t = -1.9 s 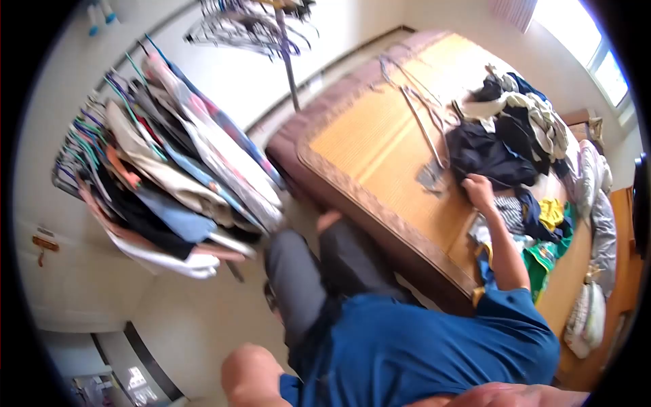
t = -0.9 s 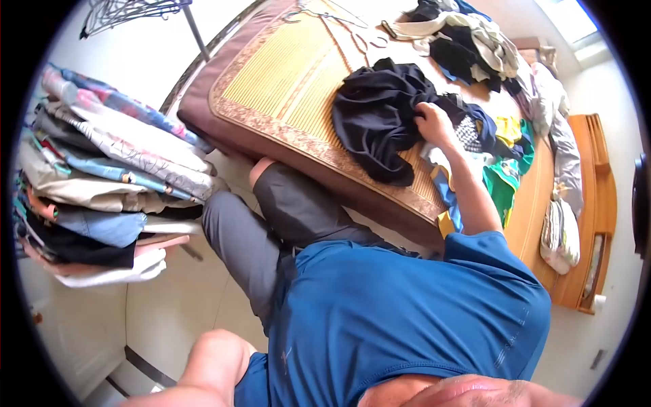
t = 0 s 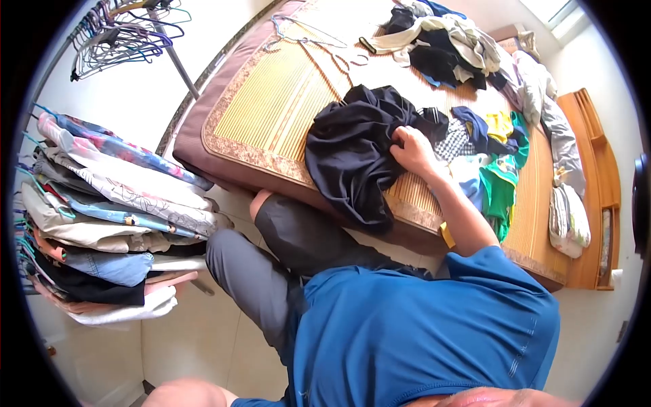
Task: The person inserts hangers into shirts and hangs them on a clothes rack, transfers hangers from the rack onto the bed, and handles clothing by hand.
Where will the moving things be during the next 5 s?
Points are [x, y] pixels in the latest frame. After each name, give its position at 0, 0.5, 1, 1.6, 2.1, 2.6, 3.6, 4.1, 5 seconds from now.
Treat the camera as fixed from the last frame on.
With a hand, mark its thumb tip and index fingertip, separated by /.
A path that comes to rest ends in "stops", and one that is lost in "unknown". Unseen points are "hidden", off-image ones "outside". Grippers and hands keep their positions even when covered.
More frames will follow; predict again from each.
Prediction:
black polo shirt with white trim: [358, 151] [357, 149] [359, 150] [350, 152] [353, 151] [311, 201] [259, 245] [248, 252] [221, 268]
right hand: [395, 146]/[396, 138] [396, 150]/[399, 145] [395, 148]/[399, 140] [385, 155]/[386, 145] [401, 144]/[411, 142] [285, 302]/[267, 285] [326, 243]/[311, 232] [265, 195]/[262, 180] [249, 210]/[236, 208]

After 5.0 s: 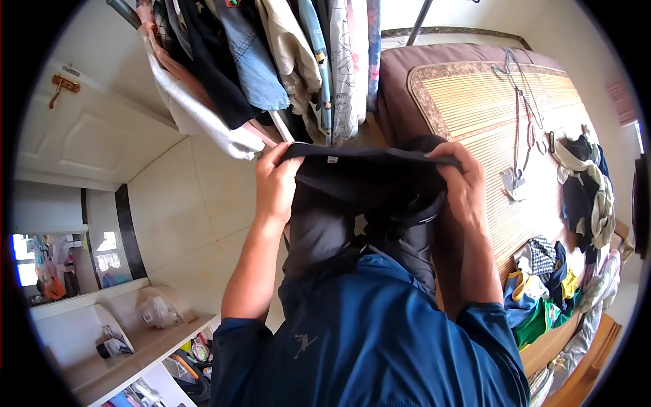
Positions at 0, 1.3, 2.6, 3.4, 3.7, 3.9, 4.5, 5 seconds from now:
black polo shirt with white trim: [371, 178] [393, 189] [374, 181] [388, 181] [385, 187] [375, 192] [347, 198] [336, 189]
pale pink plastic hanger: [525, 132] [520, 150] [399, 217] [406, 196] [389, 203] [371, 208] [350, 194] [311, 154]
left hand: [300, 150]/[308, 147] [334, 183]/[327, 181] [311, 169]/[306, 159] [360, 171]/[358, 141] [361, 179]/[356, 157] [363, 195]/[361, 169] [324, 196]/[327, 177] [286, 168]/[282, 151]
right hand: [443, 166]/[435, 154] [519, 185]/[519, 194] [443, 270]/[430, 250] [461, 227]/[447, 211] [439, 228]/[428, 213] [420, 228]/[408, 213] [421, 206]/[414, 161] [354, 192]/[366, 172]

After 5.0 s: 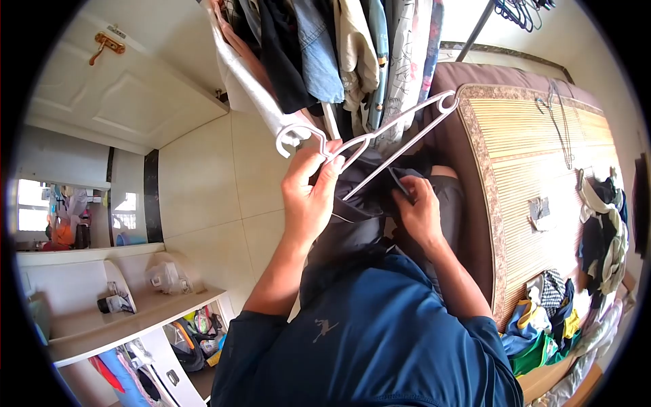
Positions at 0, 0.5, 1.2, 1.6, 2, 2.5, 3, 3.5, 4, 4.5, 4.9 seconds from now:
black polo shirt with white trim: [378, 188] [395, 179] [408, 186] [402, 186] [402, 180] [390, 176] [454, 126] [491, 134] [511, 160] [496, 155] [508, 141]
pale pink plastic hanger: [361, 151] [358, 169] [375, 181] [377, 186] [372, 180] [335, 158] [435, 43] [488, 45] [553, 82] [542, 57] [576, 37]
left hand: [338, 159]/[336, 143] [335, 172]/[336, 162] [347, 183]/[349, 175] [359, 189]/[361, 181] [354, 181]/[353, 176] [349, 152]/[345, 149] [432, 45]/[426, 32] [489, 39]/[489, 0] [523, 58]/[532, 36] outside outside
right hand: [393, 194]/[406, 178] [448, 147]/[443, 133] [465, 172]/[450, 154] [465, 166]/[451, 155] [462, 160]/[455, 148] [402, 211]/[414, 191] [546, 144]/[583, 127] [564, 117]/[563, 105] unknown

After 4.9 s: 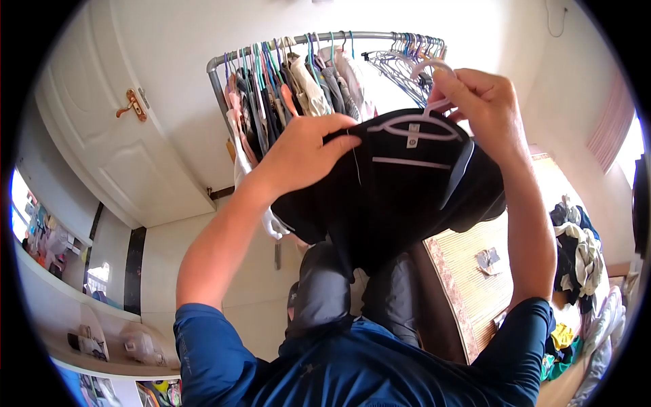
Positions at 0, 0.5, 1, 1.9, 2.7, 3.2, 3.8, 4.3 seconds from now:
black polo shirt with white trim: [392, 193] [410, 160] [493, 167] [436, 147] [391, 122] [379, 128] [377, 136] [365, 126]
pale pink plastic hanger: [417, 130] [441, 78] [545, 64] [418, 45] [365, 50] [375, 52] [355, 42] hidden
left hand: [356, 139]/[355, 128] [368, 79]/[365, 66] [428, 32]/[425, 24] [362, 138]/[362, 134] [351, 136]/[350, 139] [348, 130]/[349, 133] [367, 143]/[370, 143] [365, 241]/[368, 233]
right hand: [439, 75]/[435, 91] [509, 126]/[505, 110] [607, 124]/[606, 132] [471, 56]/[486, 70] [389, 63]/[400, 68] [396, 74]/[397, 77] [357, 79]/[364, 90] [405, 167]/[410, 157]

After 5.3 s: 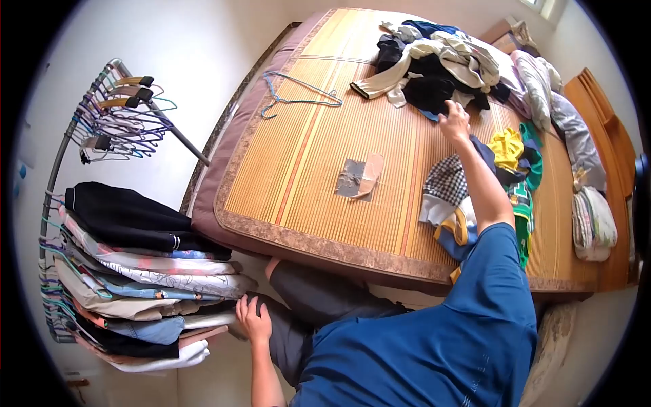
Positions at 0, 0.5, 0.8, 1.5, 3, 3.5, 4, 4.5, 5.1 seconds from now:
black T-shirt with white print: [431, 92] [426, 88] [423, 101] [340, 213] [266, 321] [279, 319] [222, 355] outside [298, 310]
navy shorts with blue trim: [431, 115] [431, 115] [426, 117] [359, 149] [370, 177] stops
left hand: [263, 306]/[256, 298] [265, 303]/[259, 296] [265, 302]/[259, 296] [257, 295]/[256, 287] [261, 332]/[254, 324] [304, 326]/[299, 321] [200, 364]/[195, 359] outside [267, 335]/[255, 333]
right hand: [440, 114]/[448, 100] [439, 103]/[447, 90] [435, 117]/[436, 110] [304, 293]/[295, 287] [310, 342]/[293, 327] [317, 352]/[299, 340] [323, 300]/[316, 292] [320, 236]/[280, 209] [315, 204]/[315, 194]

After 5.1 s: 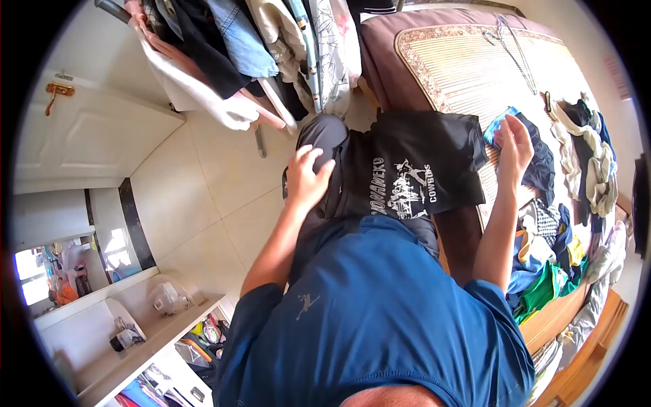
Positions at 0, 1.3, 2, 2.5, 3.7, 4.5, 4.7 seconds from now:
black T-shirt with white print: [407, 168] [418, 160] [330, 213] [326, 197] [327, 201] [307, 214] [303, 216]
blue wire hanger: [514, 53] [514, 53] [514, 53] [514, 53] [518, 63] [384, 136] [369, 142]
left hand: [331, 163]/[319, 150] [307, 147]/[294, 150] [295, 172]/[284, 172] [317, 153]/[312, 151] [307, 151]/[310, 146] [257, 172]/[261, 156] [249, 178]/[250, 166]
right hand: [503, 120]/[505, 115] [403, 138]/[431, 135] [422, 175]/[427, 171] [479, 86]/[484, 78] [523, 102]/[524, 94] [463, 138]/[452, 137] [457, 139]/[446, 138]

